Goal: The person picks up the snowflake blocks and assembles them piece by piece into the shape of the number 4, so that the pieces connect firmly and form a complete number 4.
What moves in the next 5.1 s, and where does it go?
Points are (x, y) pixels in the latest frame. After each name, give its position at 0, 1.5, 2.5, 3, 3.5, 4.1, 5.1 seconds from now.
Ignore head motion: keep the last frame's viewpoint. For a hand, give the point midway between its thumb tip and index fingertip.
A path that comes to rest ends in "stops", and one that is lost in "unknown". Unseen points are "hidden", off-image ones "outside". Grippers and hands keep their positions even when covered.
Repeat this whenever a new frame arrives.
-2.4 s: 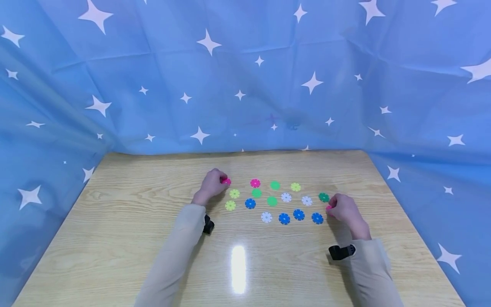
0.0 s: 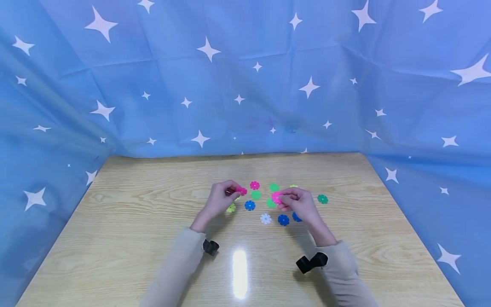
bright pink snowflake block: (277, 198) (258, 197) (253, 191) (249, 189) stops
right hand: (285, 196) (266, 194) (275, 188) (309, 186) (328, 192) (329, 198) (330, 197)

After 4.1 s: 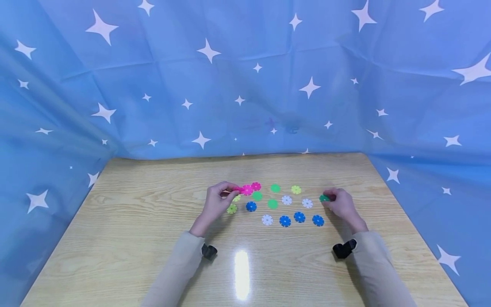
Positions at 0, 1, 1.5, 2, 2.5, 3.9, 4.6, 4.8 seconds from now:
dark green snowflake block: (325, 199) (322, 200) (309, 196) (286, 194) (268, 193) (260, 194) (260, 190) (257, 188)
right hand: (330, 199) (332, 198) (319, 195) (296, 194) (278, 193) (270, 193) (270, 189) (267, 189)

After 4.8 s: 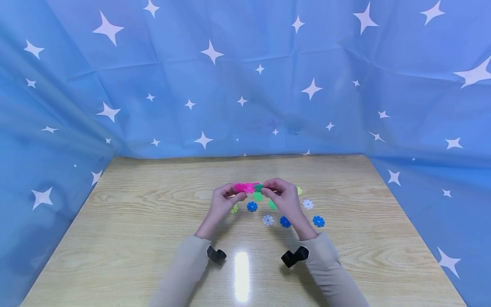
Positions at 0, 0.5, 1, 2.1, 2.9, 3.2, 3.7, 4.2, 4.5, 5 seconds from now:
magenta snowflake block: (239, 188) (231, 187) (223, 185) stops
bright pink snowflake block: (249, 188) (240, 188) (233, 186) stops
dark green snowflake block: (259, 188) (250, 188) (243, 185) (241, 183) (240, 184) (239, 184) (239, 184) (242, 185) stops
blue snowflake block: (318, 222) (318, 222) (318, 222) (317, 220) (318, 220) (319, 221) (315, 218) (295, 204) (280, 196) (263, 189)
left hand: (251, 192) (252, 190) (245, 188) (243, 187) (242, 187) (242, 187) (241, 187) (244, 188) stops
right hand: (268, 189) (259, 188) (272, 190) (324, 218) (325, 222) (326, 223) (323, 215) (304, 201) (289, 193) (272, 187)

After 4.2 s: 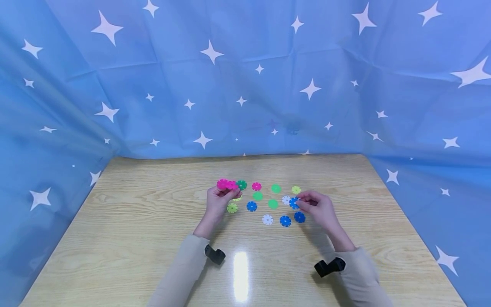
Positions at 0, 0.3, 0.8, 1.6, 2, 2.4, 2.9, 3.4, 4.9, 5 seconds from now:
blue snowflake block: (295, 203) (279, 196) (263, 189) (254, 187) (252, 186) (250, 184) (248, 186) (248, 182) (244, 180) (244, 180)
right hand: (303, 200) (288, 192) (272, 186) (263, 184) (261, 184) (258, 183) (255, 185) (257, 181) (305, 211) (305, 212)

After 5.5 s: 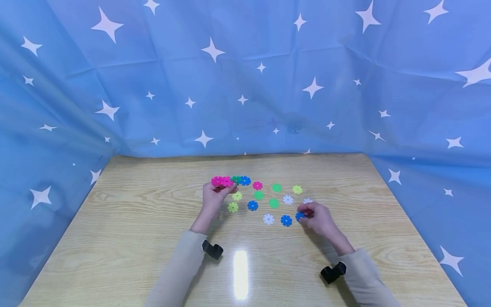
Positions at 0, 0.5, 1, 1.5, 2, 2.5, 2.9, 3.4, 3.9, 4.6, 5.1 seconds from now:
blue snowflake block: (301, 217) (302, 217) (303, 217) (304, 218) (299, 213) (279, 193) (267, 185) (262, 184) (261, 185) stops
right hand: (306, 216) (306, 217) (308, 218) (309, 220) (306, 211) (289, 193) (277, 186) (273, 185) (271, 185) (269, 186) (267, 187)

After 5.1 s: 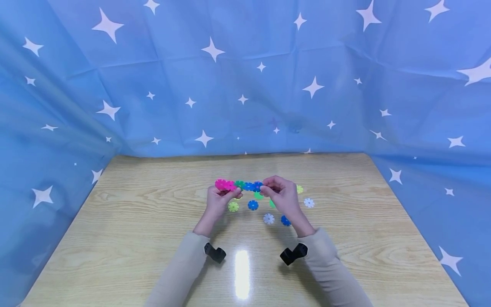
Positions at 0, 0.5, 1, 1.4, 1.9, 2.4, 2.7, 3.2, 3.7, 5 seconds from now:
magenta snowflake block: (220, 184) (220, 182) (213, 180) (210, 178) stops
bright pink snowflake block: (230, 185) (230, 183) (223, 181) (219, 180) stops
dark green snowflake block: (239, 184) (240, 182) (232, 182) (228, 180) stops
blue snowflake block: (249, 186) (249, 183) (242, 184) (238, 183) stops
blue snowflake block: (258, 187) (258, 184) (251, 185) (248, 184) (245, 182) stops
white snowflake block: (309, 203) (309, 203) (309, 203) (309, 203) (309, 203) (309, 203) (309, 203) (308, 203) (310, 204) (289, 196)
right hand: (267, 186) (268, 184) (260, 184) (263, 185) (293, 189) (313, 195) (316, 200) (316, 204) (316, 205) (300, 196)

